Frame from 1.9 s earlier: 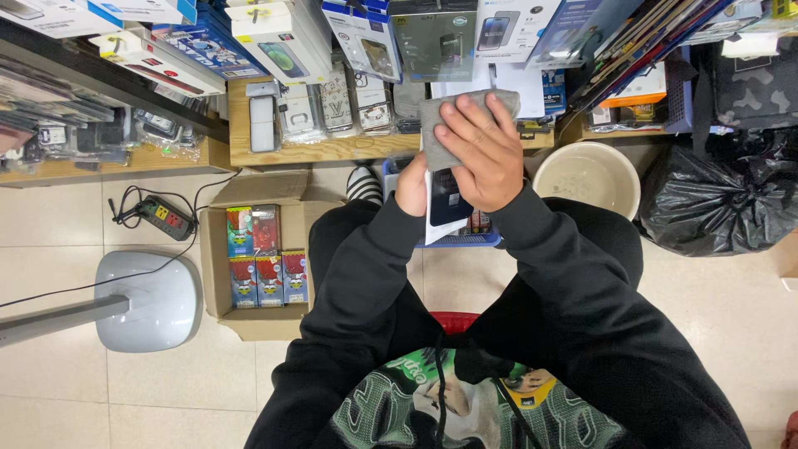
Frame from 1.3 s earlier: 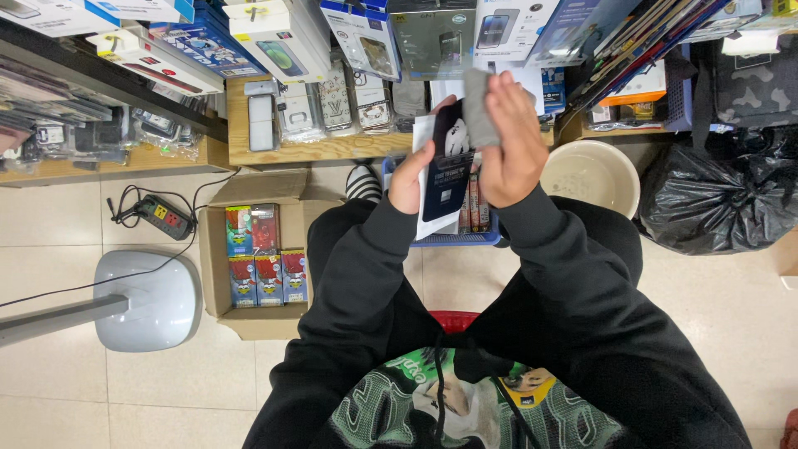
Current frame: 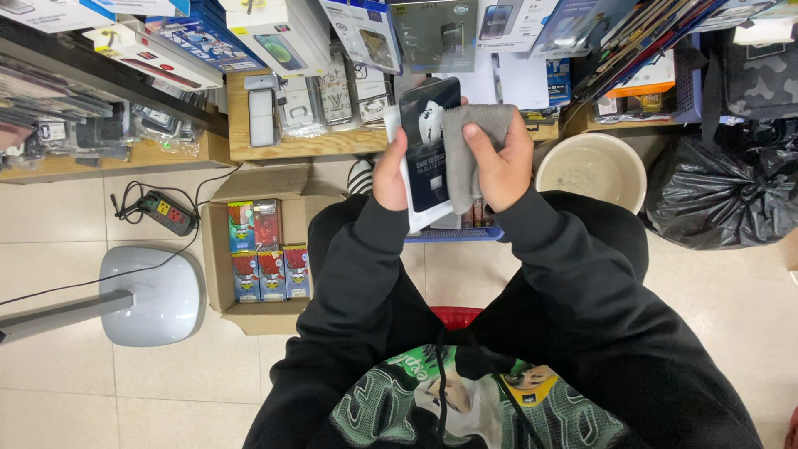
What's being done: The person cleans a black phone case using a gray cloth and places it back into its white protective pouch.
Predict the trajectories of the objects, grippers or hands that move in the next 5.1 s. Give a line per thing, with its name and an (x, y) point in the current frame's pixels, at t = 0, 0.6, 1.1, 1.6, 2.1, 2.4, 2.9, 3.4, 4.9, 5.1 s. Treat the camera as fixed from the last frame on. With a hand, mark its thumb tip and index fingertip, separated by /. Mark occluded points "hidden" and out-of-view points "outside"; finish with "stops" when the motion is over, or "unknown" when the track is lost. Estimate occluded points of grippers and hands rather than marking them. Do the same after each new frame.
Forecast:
gray cloth: (469, 150) (449, 174) (488, 124) (485, 116) (435, 164) (426, 192) (492, 110) (436, 152) (421, 164) (408, 188)
black glass screen protector: (428, 143) (408, 136) (448, 153) (462, 179) (441, 142) (417, 131) (438, 148) (421, 127) (390, 116) (362, 116)
white protective pouch: (411, 200) (397, 181) (431, 202) (442, 192) (425, 214) (396, 181) (414, 186) (416, 212) (376, 163) (353, 159)
left hand: (400, 124)/(438, 100) (380, 122)/(412, 90) (423, 135)/(441, 104) (448, 150)/(457, 109) (411, 138)/(420, 85) (385, 121)/(390, 70) (414, 127)/(424, 81) (395, 122)/(409, 82) (353, 104)/(388, 73) (328, 103)/(359, 69)
right hand: (469, 122)/(473, 117) (448, 154)/(465, 157) (491, 105)/(502, 107) (483, 110)/(497, 101) (450, 148)/(444, 140) (423, 183)/(425, 175) (477, 116)/(487, 104) (430, 178)/(413, 167) (415, 203)/(390, 183) (409, 219)/(382, 202)

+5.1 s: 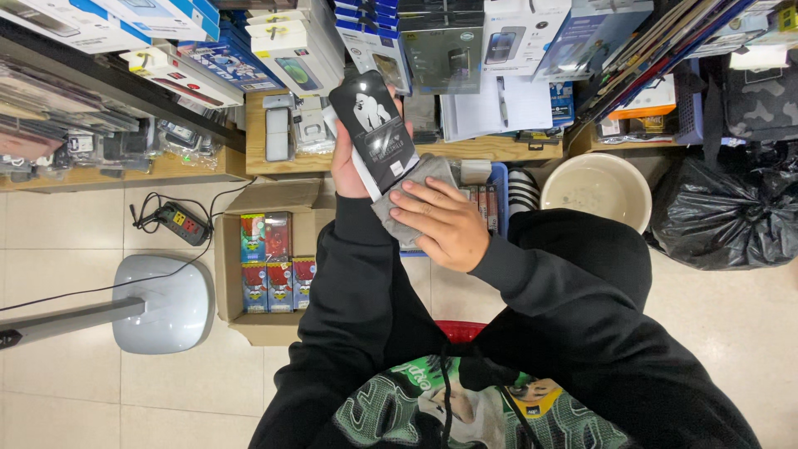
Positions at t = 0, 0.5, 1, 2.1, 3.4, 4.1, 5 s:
gray cloth: (414, 200) (444, 166) (531, 125) (411, 191) (500, 121) (496, 205) (490, 190)
black glass screen protector: (373, 132) (409, 154) (458, 177) (375, 136) (411, 157) (393, 158) (402, 149)
white protective pouch: (363, 172) (400, 221) (430, 234) (360, 176) (415, 228) (407, 230) (410, 216)
left hand: (341, 120)/(371, 90) (375, 132)/(407, 106) (439, 153)/(469, 140) (336, 124)/(381, 88) (373, 135)/(433, 123) (352, 139)/(417, 120) (364, 127)/(426, 117)
right hand: (415, 228)/(390, 212) (523, 129)/(504, 120) (560, 110)/(564, 94) (422, 225)/(399, 219) (550, 98)/(552, 96) (526, 214)/(551, 217) (482, 174)/(489, 177)

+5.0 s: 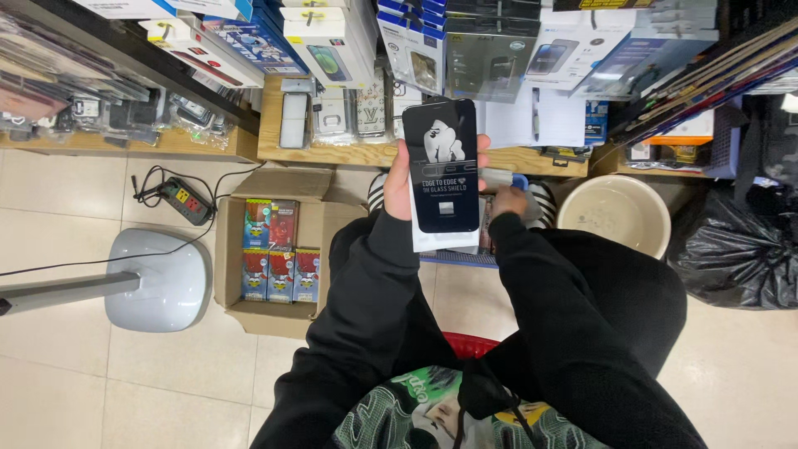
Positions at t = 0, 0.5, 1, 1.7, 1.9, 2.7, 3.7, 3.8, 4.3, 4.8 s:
black glass screen protector: (443, 167) (476, 204) (543, 217) (590, 171) (599, 174) (610, 166) (590, 173) (585, 172) (592, 160) (560, 179)
white protective pouch: (443, 239) (453, 273) (484, 240) (479, 183) (488, 189) (501, 198) (504, 236) (507, 243) (521, 254) (515, 242)
left hand: (404, 139)/(473, 136) (441, 161)/(512, 177) (488, 183)/(536, 196) (474, 164)/(472, 157) (485, 175)/(480, 173) (501, 196)/(471, 200) (518, 232)/(505, 224) (524, 237)/(513, 228) (522, 207)/(539, 219) (507, 194)/(526, 197)
right hand: (504, 187)/(510, 190) (535, 162)/(524, 135) (611, 174)/(552, 122) (642, 150)/(624, 91) (671, 137)/(621, 87) (690, 119)/(640, 79) (662, 129)/(605, 90) (657, 125)/(601, 87) (669, 121)/(629, 73) (621, 137)/(593, 111)

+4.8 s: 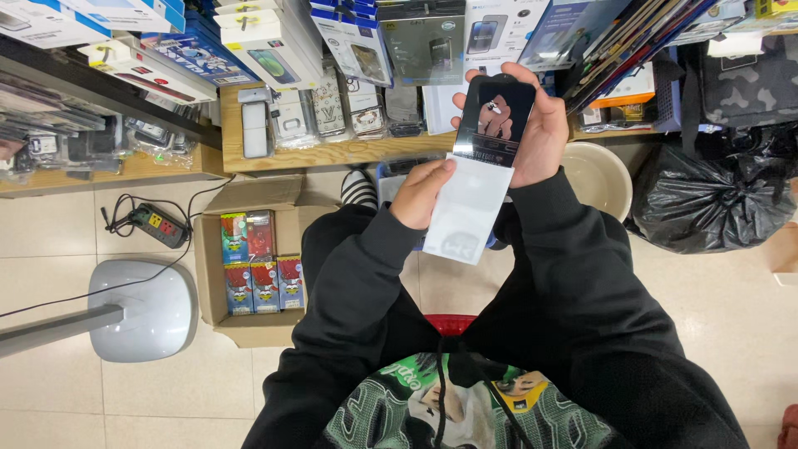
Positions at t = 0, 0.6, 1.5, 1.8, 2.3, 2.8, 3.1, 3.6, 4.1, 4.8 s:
black glass screen protector: (489, 140) (528, 121) (522, 124) (494, 130) (473, 116) (530, 118) (531, 119) (497, 127) (455, 118) hidden
white protective pouch: (468, 210) (486, 214) (477, 213) (471, 204) (456, 194) (469, 213) (470, 215) (470, 207) (451, 175) (447, 178)
left hand: (452, 165)/(471, 166) (466, 181)/(475, 188) (465, 170)/(479, 173) (454, 159)/(467, 164) (436, 149)/(449, 156) (474, 214)/(484, 180) (463, 175)/(479, 179) (453, 166)/(470, 165) (427, 144)/(444, 142) (429, 145)/(441, 145)
right hand: (535, 92)/(507, 71) (584, 75)/(560, 51) (577, 81)/(550, 56) (544, 91)/(519, 72) (502, 114)/(481, 72) (575, 92)/(538, 39) (586, 87)/(549, 33) (530, 118)/(485, 70) (477, 130)/(465, 116) (456, 146)/(455, 126)

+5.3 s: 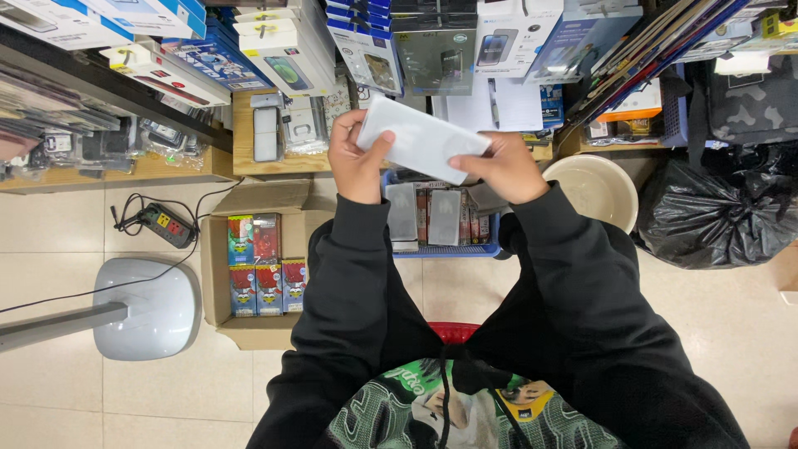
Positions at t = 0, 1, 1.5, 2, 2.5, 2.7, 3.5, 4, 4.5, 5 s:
white protective pouch: (423, 140) (438, 128) (427, 131) (445, 129) (449, 138) (447, 135) (437, 130) (426, 157) (445, 135) (438, 149)
left hand: (391, 131)/(368, 117) (410, 132)/(388, 113) (398, 128)/(381, 111) (414, 135)/(407, 124) (439, 144)/(405, 144) (433, 141)/(402, 141) (401, 128)/(397, 122) (405, 135)/(398, 98) (442, 147)/(437, 143) (442, 158)/(436, 148)
right hand: (454, 161)/(452, 152) (469, 127)/(487, 124) (470, 133)/(490, 104) (479, 125)/(483, 120) (451, 146)/(505, 133) (455, 140)/(501, 129) (484, 125)/(485, 129) (459, 158)/(443, 137) (450, 146)/(461, 150) (460, 153)/(463, 158)

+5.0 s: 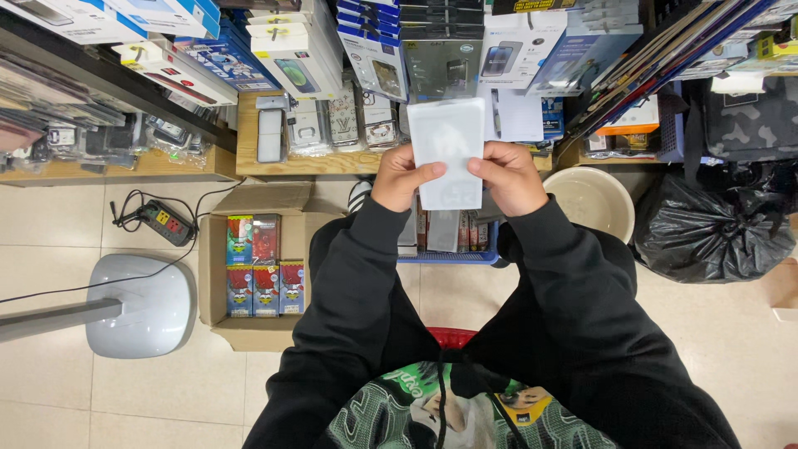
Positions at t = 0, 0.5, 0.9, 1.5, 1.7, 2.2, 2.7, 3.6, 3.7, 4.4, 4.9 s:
white protective pouch: (448, 153) (438, 145) (440, 148) (466, 160) (460, 136) (450, 226) (447, 231) stops
white protective pouch: (408, 227) (408, 227) (408, 227) (408, 227) (408, 227) (408, 227) (408, 227) (408, 227) (408, 227) (411, 181) (415, 156)
left hand: (448, 165)/(443, 155) (442, 163)/(449, 124) (431, 159)/(435, 132) (475, 177)/(455, 137) (411, 141)/(402, 127) (373, 133)/(366, 130) (376, 134)/(370, 129) (387, 135)/(380, 133) (390, 131)/(384, 129) (364, 132)/(345, 122) (372, 131)/(434, 116)
right hand: (465, 160)/(468, 166) (435, 195)/(446, 173) (461, 162)/(456, 158) (470, 143)/(454, 141) (481, 138)/(474, 137) (463, 221)/(463, 221) (458, 228)/(458, 233) (408, 230)/(414, 232) (412, 231)/(415, 232) (432, 186)/(430, 190) (435, 184)/(433, 183)

